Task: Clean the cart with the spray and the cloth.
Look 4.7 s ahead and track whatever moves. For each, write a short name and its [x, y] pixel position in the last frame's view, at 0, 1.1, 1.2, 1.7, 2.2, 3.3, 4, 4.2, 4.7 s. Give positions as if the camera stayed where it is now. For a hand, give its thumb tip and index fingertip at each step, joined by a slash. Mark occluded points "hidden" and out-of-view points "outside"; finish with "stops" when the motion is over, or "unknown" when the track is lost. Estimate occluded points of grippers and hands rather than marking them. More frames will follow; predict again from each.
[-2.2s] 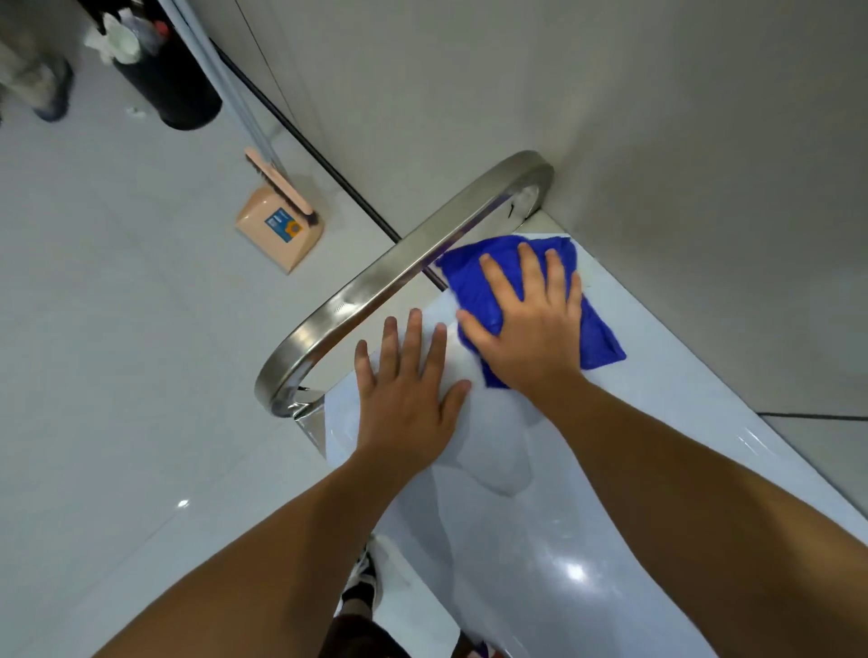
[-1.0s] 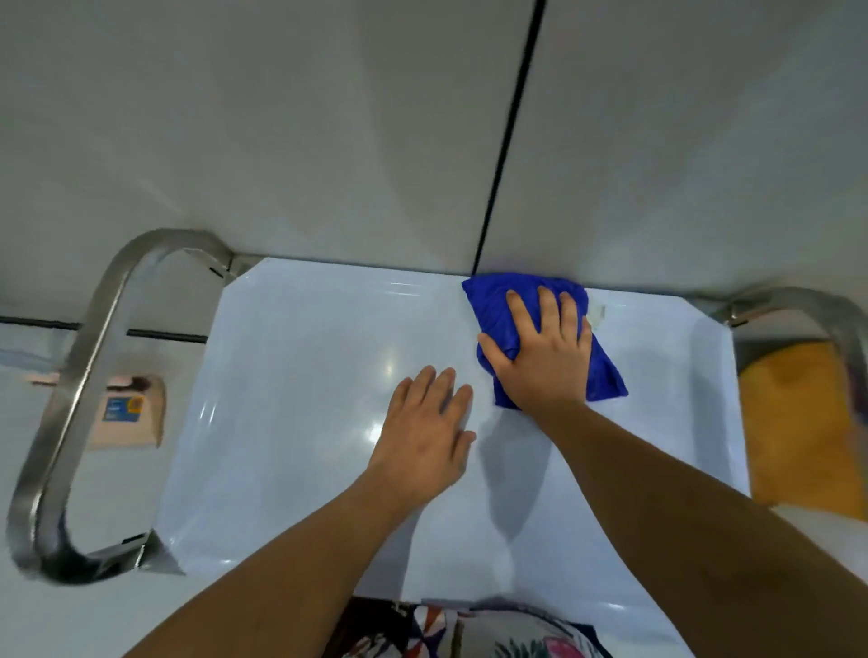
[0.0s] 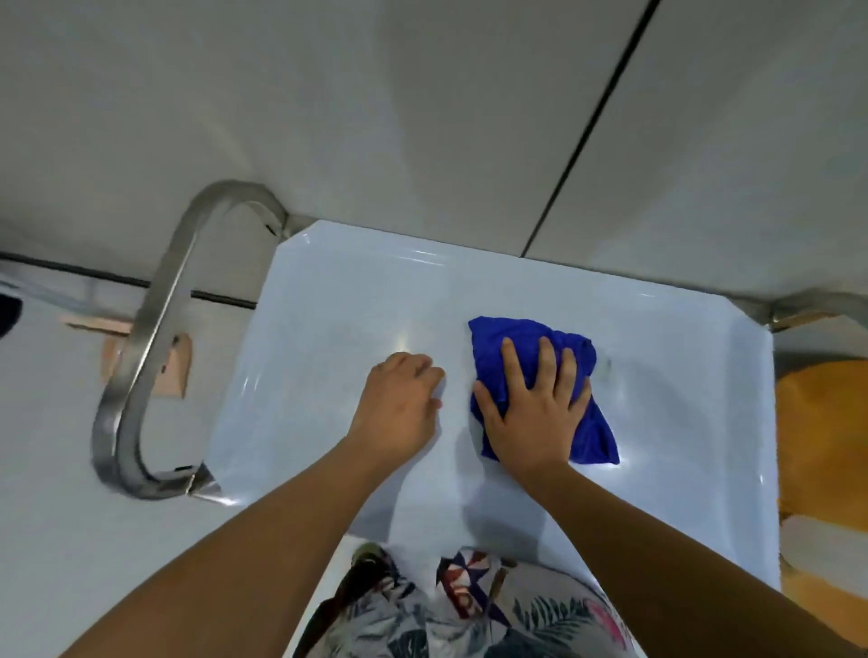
blue cleaning cloth: [537, 384] [281, 465] [298, 469] [433, 501] [643, 553] [459, 576] [181, 530] [228, 577] [490, 614]
left hand: [430, 405]/[428, 390] [246, 554]/[228, 528] [262, 547]/[249, 527] [366, 563]/[365, 550] [538, 600]/[570, 586] [321, 632]/[339, 606] outside outside outside/[430, 638]
right hand: [484, 381]/[512, 342] [274, 520]/[243, 463] [291, 523]/[262, 467] [390, 559]/[407, 480] [596, 611]/[619, 528] [400, 596]/[460, 563] [168, 563]/[187, 508] [234, 590]/[219, 583] [485, 637]/[488, 600]

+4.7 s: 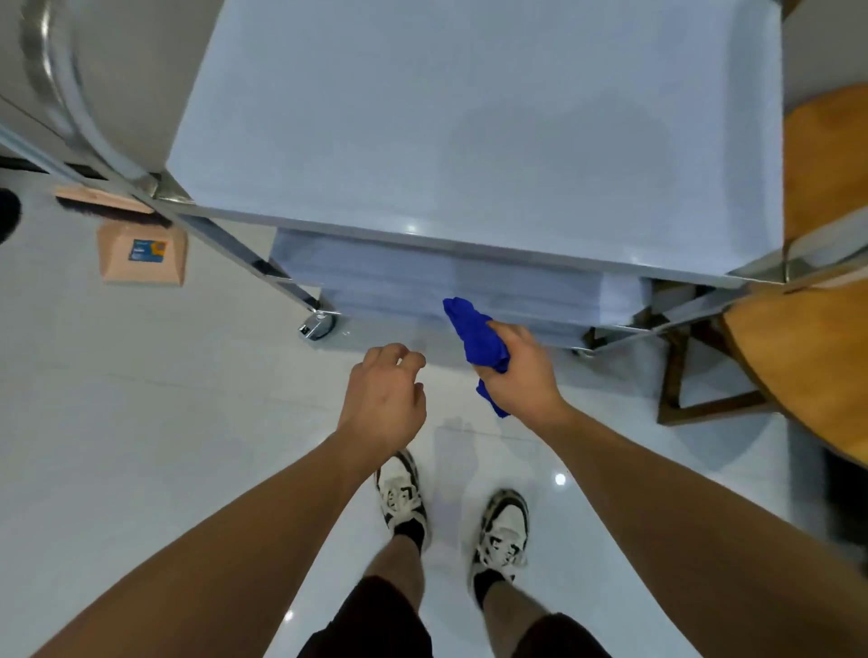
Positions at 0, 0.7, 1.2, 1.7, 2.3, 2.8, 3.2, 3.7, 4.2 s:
blue cleaning cloth: [479, 342] [598, 301] [599, 287] [605, 199] [610, 160] [591, 269] [560, 303] [528, 249] [518, 147]
left hand: [414, 383]/[417, 358] [530, 309]/[524, 291] [556, 249]/[556, 221] [553, 245]/[556, 215] [555, 247]/[557, 216] [539, 238]/[537, 216] [518, 254]/[514, 251] [471, 246]/[474, 224] [471, 240]/[467, 224]
right hand: [475, 361]/[477, 331] [551, 322]/[582, 286] [561, 276]/[592, 241] [566, 194]/[599, 160] [572, 157]/[604, 129] [556, 264]/[581, 230] [521, 299]/[546, 264] [482, 244]/[509, 207] [484, 141]/[507, 109]

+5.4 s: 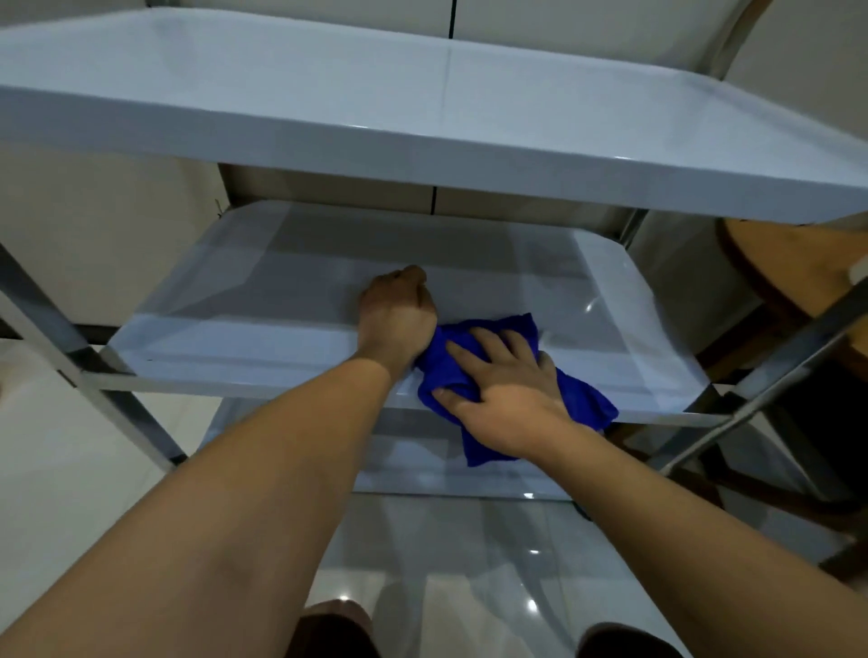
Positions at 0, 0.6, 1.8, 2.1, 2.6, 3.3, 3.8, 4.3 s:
blue cleaning cloth: [499, 380] [416, 291] [383, 358] [364, 362] [289, 306] [276, 221] [255, 268] [253, 360]
left hand: [415, 287]/[419, 286] [339, 299]/[337, 289] [304, 275]/[302, 293] [296, 281]/[293, 302] [198, 295]/[213, 301] [199, 294]/[213, 298] [170, 276]/[175, 267] [179, 276]/[183, 267]
right hand: [437, 384]/[446, 335] [358, 291]/[373, 249] [314, 356]/[329, 310] [284, 368]/[309, 319] [203, 323]/[238, 268] [211, 215]/[253, 194] [187, 273]/[199, 240] [187, 392]/[185, 330]

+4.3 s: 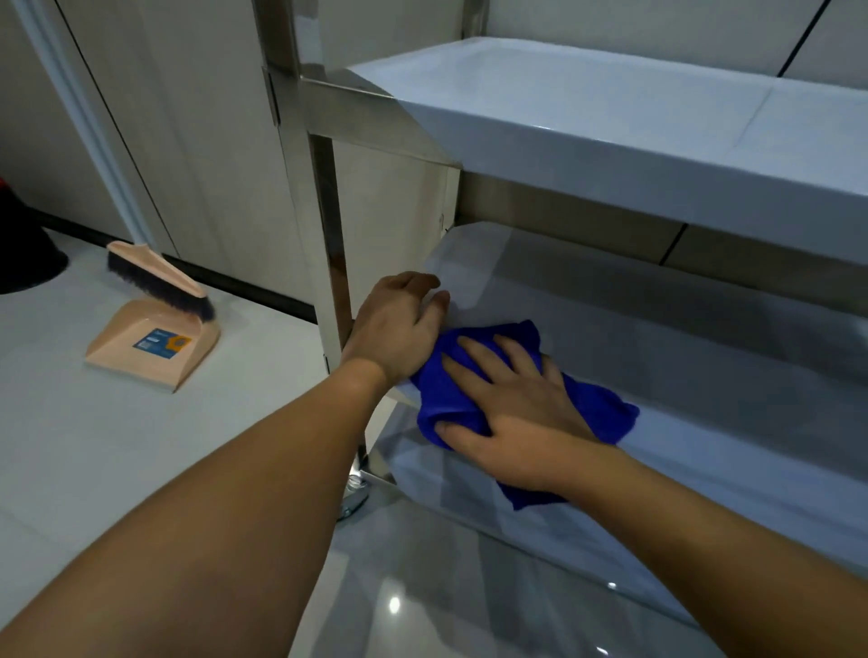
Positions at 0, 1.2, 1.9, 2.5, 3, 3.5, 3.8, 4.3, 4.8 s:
blue cleaning cloth: [502, 396] [483, 254] [713, 308] outside [808, 404] [533, 330] [434, 360] [519, 399] [843, 514]
left hand: [441, 291]/[435, 281] [459, 315]/[457, 290] [708, 385]/[688, 351] [739, 390]/[696, 350] [691, 372]/[660, 379] [405, 403]/[398, 376] [327, 380]/[348, 341] [500, 382]/[514, 350] [848, 468]/[845, 452]
right hand: [439, 413]/[439, 346] [452, 242]/[468, 226] [693, 289]/[694, 304] [867, 383]/outside [742, 379]/[771, 341] [478, 321]/[496, 282] [370, 367]/[387, 306] [472, 428]/[480, 353] [816, 527]/[807, 445]

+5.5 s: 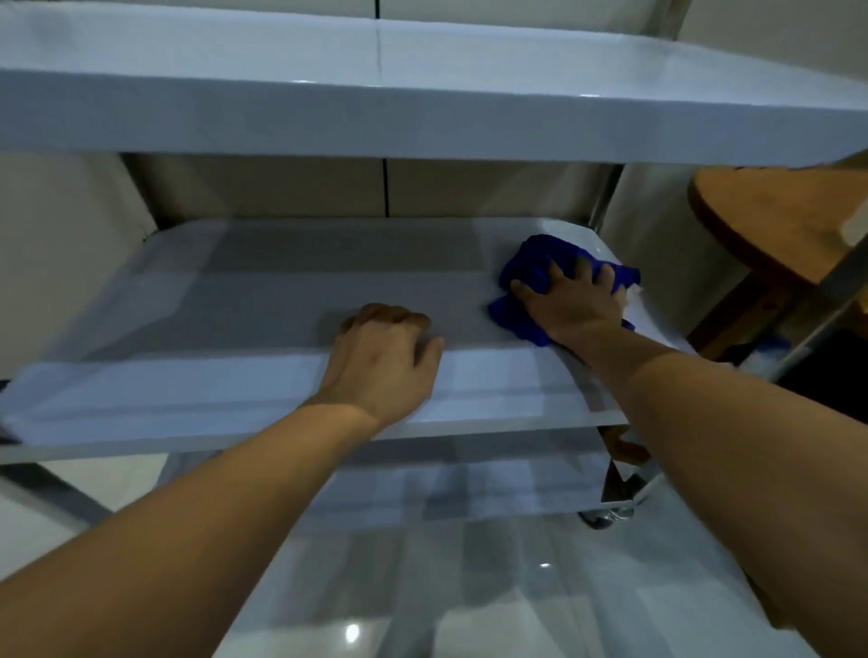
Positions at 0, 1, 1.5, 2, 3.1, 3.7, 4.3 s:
blue cleaning cloth: [559, 285] [170, 355] [216, 410] [507, 390] [543, 459] [530, 418] [504, 336]
left hand: [433, 337]/[416, 354] [100, 465]/[82, 453] [103, 458]/[103, 421] [429, 439]/[433, 395] [482, 518]/[481, 477] [500, 468]/[486, 442] [500, 465]/[490, 442]
right hand: [516, 284]/[547, 259] [107, 378]/[137, 334] [213, 479]/[199, 381] [514, 449]/[519, 369] [573, 488]/[573, 442] [505, 434]/[521, 399] [487, 348]/[506, 325]

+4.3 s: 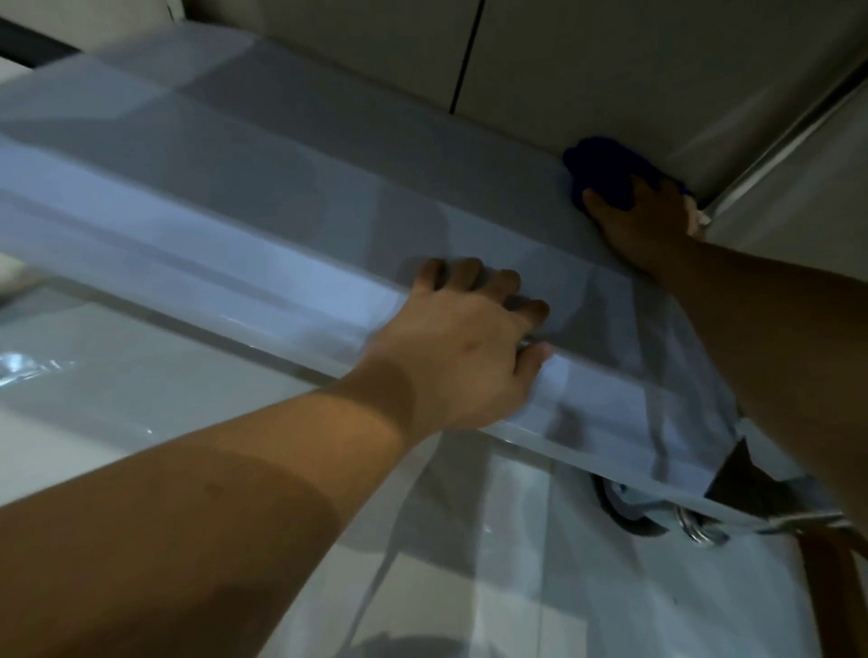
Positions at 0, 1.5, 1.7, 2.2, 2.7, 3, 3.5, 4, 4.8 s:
blue cleaning cloth: [621, 183] [464, 176] [474, 139] [421, 204] [286, 244] [281, 147] [273, 60] [186, 68] [124, 168]
left hand: [542, 341]/[533, 312] [314, 205]/[300, 242] [307, 212]/[299, 243] [272, 182]/[275, 215] [212, 149]/[229, 177] [128, 105]/[141, 176] [120, 112]/[135, 163] [82, 90]/[95, 152] outside
right hand: [588, 185]/[629, 175] [425, 183]/[461, 148] [433, 143]/[474, 120] [379, 208]/[409, 181] [217, 270]/[243, 207] [233, 162]/[269, 122] [218, 64]/[262, 46] [179, 88]/[185, 77] [26, 193]/[116, 155]

